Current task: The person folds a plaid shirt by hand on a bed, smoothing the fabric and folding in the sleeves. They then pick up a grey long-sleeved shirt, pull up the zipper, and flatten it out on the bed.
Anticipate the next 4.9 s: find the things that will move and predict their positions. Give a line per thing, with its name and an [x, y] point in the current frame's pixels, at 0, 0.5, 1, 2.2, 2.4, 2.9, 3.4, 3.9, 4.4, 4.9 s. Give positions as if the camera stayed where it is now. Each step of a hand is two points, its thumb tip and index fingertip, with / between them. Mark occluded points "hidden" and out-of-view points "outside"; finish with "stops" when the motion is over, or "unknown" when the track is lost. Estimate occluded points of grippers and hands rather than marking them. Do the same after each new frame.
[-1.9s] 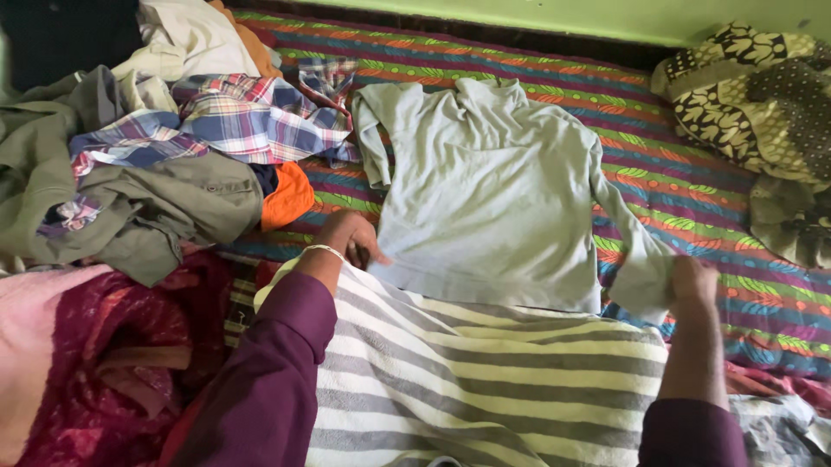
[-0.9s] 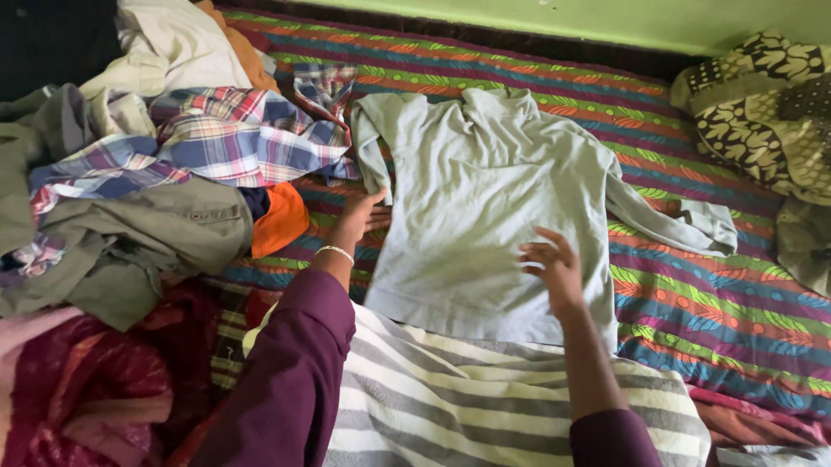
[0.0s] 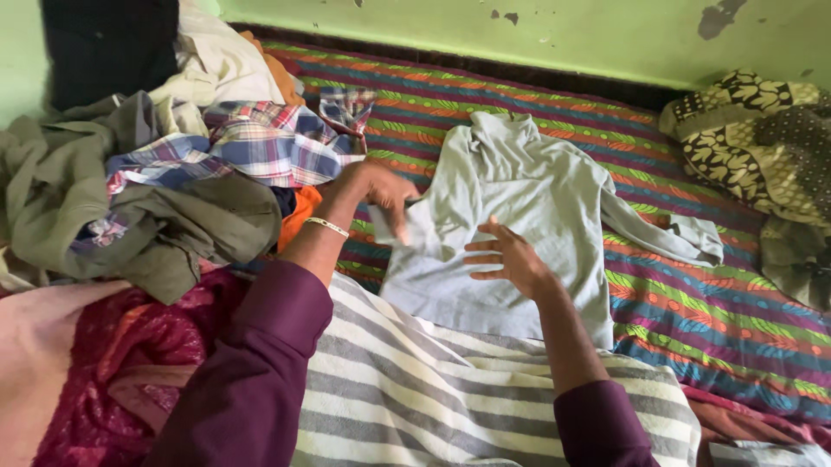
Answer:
light grey long-sleeved shirt: [517, 228] [508, 231] [508, 225] [487, 237] [486, 244] [483, 252] [475, 246] [472, 242] [472, 238] [486, 240]
left hand: [400, 234]/[417, 227] [358, 78]/[363, 80] [452, 247]/[469, 237] [461, 191]/[444, 171] [455, 174]/[434, 155] [470, 162]/[461, 150] [463, 152]/[452, 128] [438, 112]/[433, 102] [422, 144]/[415, 121] [435, 154]/[439, 135]
right hand: [496, 220]/[480, 228] [504, 223]/[487, 230] [498, 225]/[477, 238] [512, 214]/[527, 197] [536, 200]/[556, 184] [531, 172]/[538, 161] [516, 156]/[527, 154] [534, 136]/[549, 127] [530, 175]/[545, 155] [545, 178]/[559, 153]

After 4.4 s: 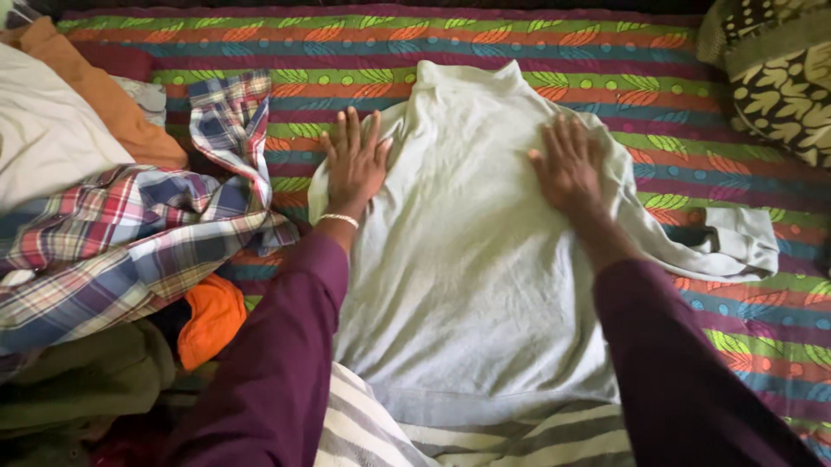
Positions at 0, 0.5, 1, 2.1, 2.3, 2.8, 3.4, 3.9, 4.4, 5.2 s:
light grey long-sleeved shirt: [473, 244] [491, 239] [488, 230] [490, 227] [497, 212] [504, 231] [512, 237] [510, 236] [515, 239] [518, 227]
left hand: [392, 138]/[377, 108] [411, 141]/[411, 117] [382, 114]/[378, 88] [355, 183]/[326, 167] [362, 231]/[321, 201] [301, 212]/[306, 208] [217, 141]/[205, 129] [180, 133]/[208, 140] [203, 149]/[205, 120] [173, 57]/[181, 42]
right hand: [534, 154]/[550, 122] [553, 149]/[568, 111] [526, 151]/[545, 121] [461, 204]/[473, 173] [421, 265]/[433, 228] [423, 307]/[432, 271] [440, 310]/[431, 272] stops

